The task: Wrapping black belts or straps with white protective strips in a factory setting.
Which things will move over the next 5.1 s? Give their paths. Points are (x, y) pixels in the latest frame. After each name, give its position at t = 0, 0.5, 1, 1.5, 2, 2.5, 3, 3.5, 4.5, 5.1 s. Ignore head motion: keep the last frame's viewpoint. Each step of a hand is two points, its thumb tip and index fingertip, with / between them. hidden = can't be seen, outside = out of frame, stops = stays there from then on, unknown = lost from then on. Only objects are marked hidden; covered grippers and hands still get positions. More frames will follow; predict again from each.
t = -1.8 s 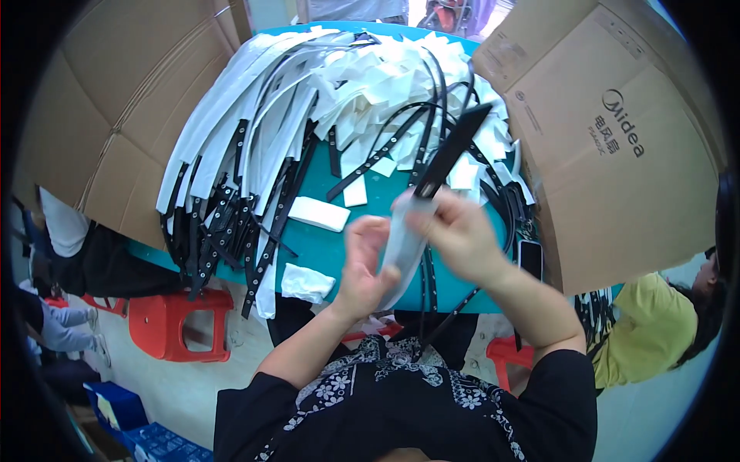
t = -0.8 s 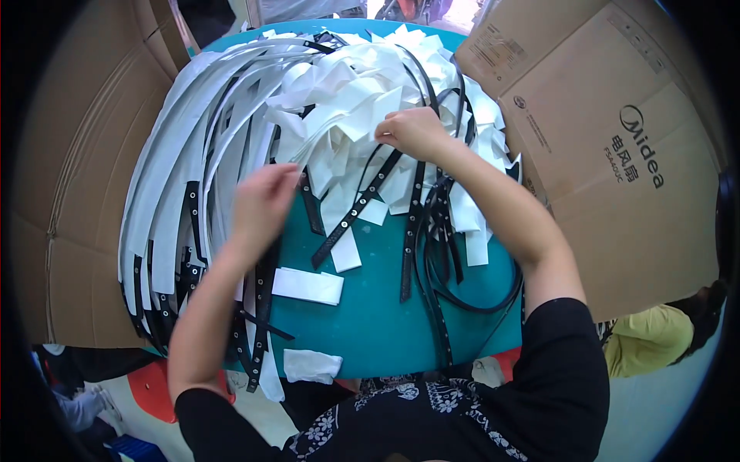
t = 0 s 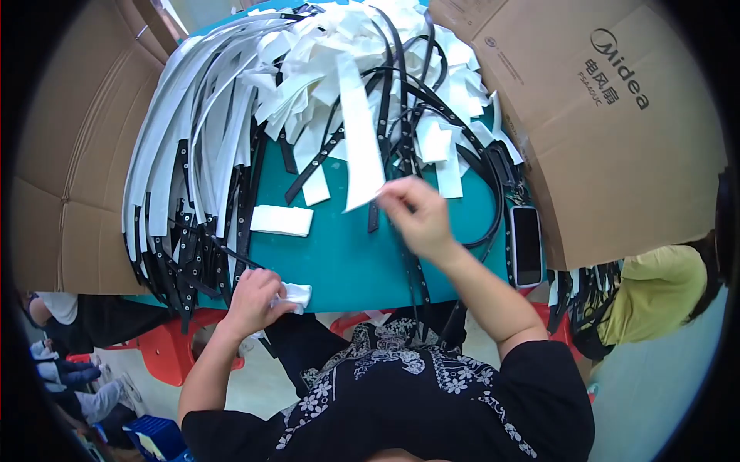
white protective sleeve: (360, 133) (328, 223) (309, 216) (308, 214) (304, 226) (303, 226) (297, 233) (307, 227) (285, 249) (299, 340)
black belt with eyelets: (385, 110) (382, 120) (395, 96) (411, 144) (420, 151) (416, 148) (413, 149) (410, 145) (426, 166) (415, 164)
left hand: (295, 309)/(285, 288) (319, 252)/(330, 256) (313, 245)/(323, 234) (331, 226)/(342, 222) (335, 236)/(344, 232) (339, 242)/(339, 232) (343, 246)/(344, 234) (376, 236)/(379, 223) (328, 241)/(349, 214) (213, 405)/(217, 410)
right hand: (380, 201)/(379, 197) (381, 216)/(366, 202) (387, 179)/(380, 173) (408, 263)/(408, 252) (394, 258)/(398, 251) (389, 255)/(391, 256) (393, 246)/(385, 217) (386, 235)/(383, 206) (435, 230)/(432, 225) (382, 284)/(389, 276)

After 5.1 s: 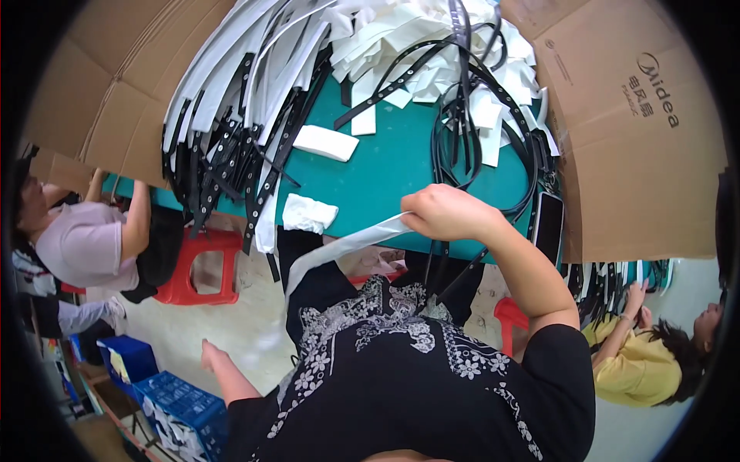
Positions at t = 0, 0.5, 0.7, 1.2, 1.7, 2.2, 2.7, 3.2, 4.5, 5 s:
white protective sleeve: (310, 261) (330, 255) (366, 227) (345, 227) (348, 240) (353, 233) (338, 237) (348, 233) outside (206, 49)
black belt with eyelets: (465, 115) (426, 184) (425, 181) (381, 198) (368, 215) (377, 224) (369, 217) (368, 225) outside (206, 49)
left hand: (195, 331)/(198, 338) (364, 225)/(365, 223) (365, 217)/(367, 213) (336, 219)/(339, 218) (337, 229)/(340, 230) (342, 227)/(342, 228) (327, 226)/(323, 233) (333, 226)/(328, 231) (170, 40)/(168, 41) (336, 66)/(330, 64)
right hand: (408, 222)/(416, 218) (426, 188)/(429, 176) (420, 187)/(431, 181) (390, 196)/(399, 186) (379, 209)/(387, 196) (380, 225)/(388, 211) (374, 226)/(384, 213) (371, 232)/(376, 219) outside (413, 102)/(409, 99)

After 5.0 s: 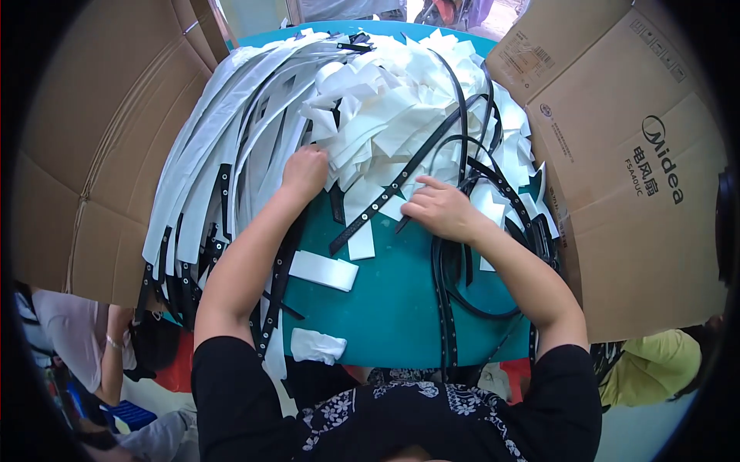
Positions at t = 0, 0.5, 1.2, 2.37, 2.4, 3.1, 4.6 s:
white protective sleeve: (327, 150) (414, 177) (411, 246) (406, 259) (401, 258) (330, 367) (360, 347)
black belt with eyelets: (465, 141) (470, 190) (503, 273) (493, 265) (490, 263) (450, 295) (409, 342)
left hand: (328, 163)/(321, 159) (382, 288)/(372, 288) (417, 322)/(411, 331) (415, 350)/(414, 344) (408, 335)/(410, 325) (198, 400)/(187, 401) (359, 355)/(360, 357)
right hand: (417, 212)/(413, 210) (399, 272)/(387, 257) (428, 370)/(418, 375) (421, 341)/(414, 340) (413, 349)/(411, 349) (405, 355)/(397, 344) (426, 346)/(435, 332)

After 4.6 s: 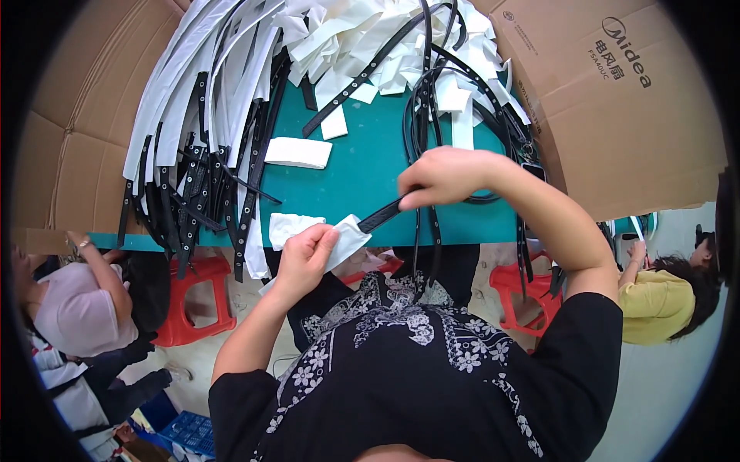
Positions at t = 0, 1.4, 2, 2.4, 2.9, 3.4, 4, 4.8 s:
white protective sleeve: (341, 243) (351, 256) (356, 249) (327, 250) (331, 254) (127, 51) (178, 56) (178, 56)
black belt with eyelets: (387, 213) (393, 245) (393, 219) (373, 209) (331, 254) (127, 51) (178, 56) (178, 56)
left hand: (337, 233)/(340, 239) (337, 249)/(338, 253) (341, 243)/(344, 245) (318, 238)/(320, 239) (299, 291)/(295, 272) (97, 96)/(97, 99) (284, 242)/(291, 224) (299, 129)/(293, 118)
right hand: (405, 209)/(413, 199) (417, 251)/(432, 252) (420, 221)/(457, 218) (435, 177)/(449, 169) (361, 204)/(363, 188) unknown

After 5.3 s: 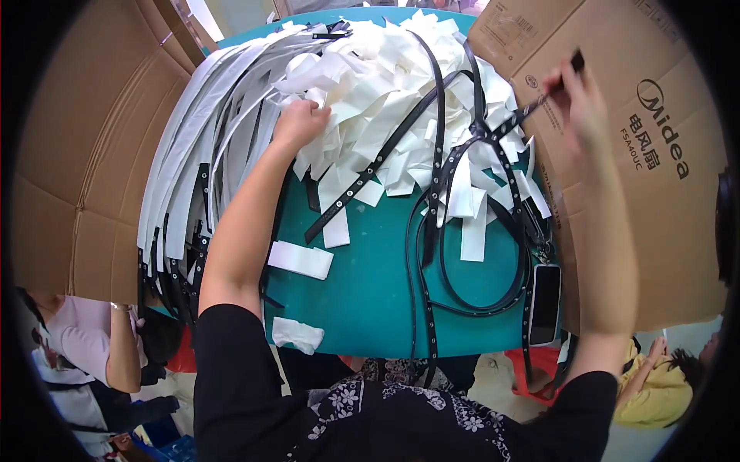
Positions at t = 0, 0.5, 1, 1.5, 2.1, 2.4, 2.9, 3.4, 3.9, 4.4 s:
white protective sleeve: (324, 102) (314, 82) (372, 188) (396, 197) (405, 205) (376, 161) (371, 135) (393, 180) (402, 193) (382, 189)
black belt with eyelets: (491, 139) (512, 130) (457, 181) (473, 208) (471, 213) (465, 204) (463, 198) (466, 207) (473, 202) (487, 191)
left hand: (322, 114)/(315, 106) (307, 85)/(308, 90) (377, 284)/(373, 282) (408, 296)/(409, 296) (406, 292)/(414, 284) (385, 247)/(393, 243) (394, 204)/(383, 189) (420, 244)/(413, 254) (430, 254)/(427, 260) (418, 251)/(419, 251)

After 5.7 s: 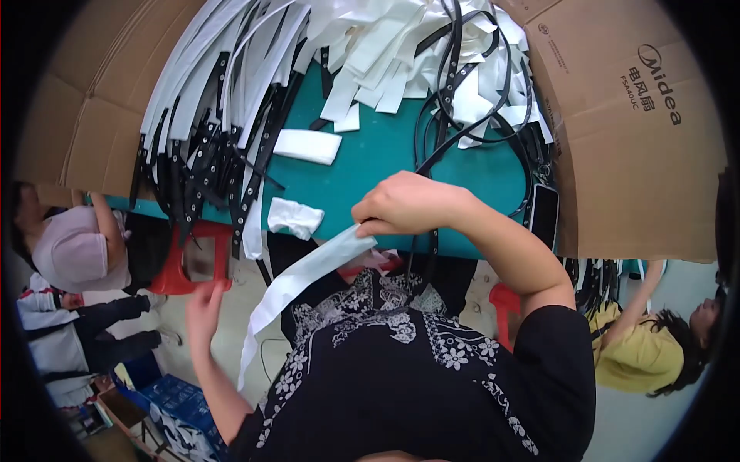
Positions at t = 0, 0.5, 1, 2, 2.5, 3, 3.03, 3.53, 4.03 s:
white protective sleeve: (289, 283) (339, 239) (350, 224) (345, 234) (352, 237) (344, 236) (348, 238) (345, 239) (328, 197)
black belt with eyelets: (445, 148) (418, 191) (397, 195) (379, 194) (383, 214) (385, 210) (386, 213) (379, 227) (337, 207)
left hand: (225, 303)/(217, 302) (353, 223)/(354, 219) (350, 217)/(353, 216) (346, 230)/(347, 226) (346, 234)/(350, 228) (339, 237)/(343, 231) (342, 237)/(345, 231) (340, 235)/(343, 232) (299, 283)/(303, 256)
right hand: (365, 235)/(377, 222) (424, 191)/(430, 186) (416, 191)/(423, 180) (407, 205)/(415, 195) (393, 221)/(395, 210) (419, 195)/(425, 184) (417, 198)/(423, 187) (422, 213)/(425, 198) (390, 151)/(394, 146)

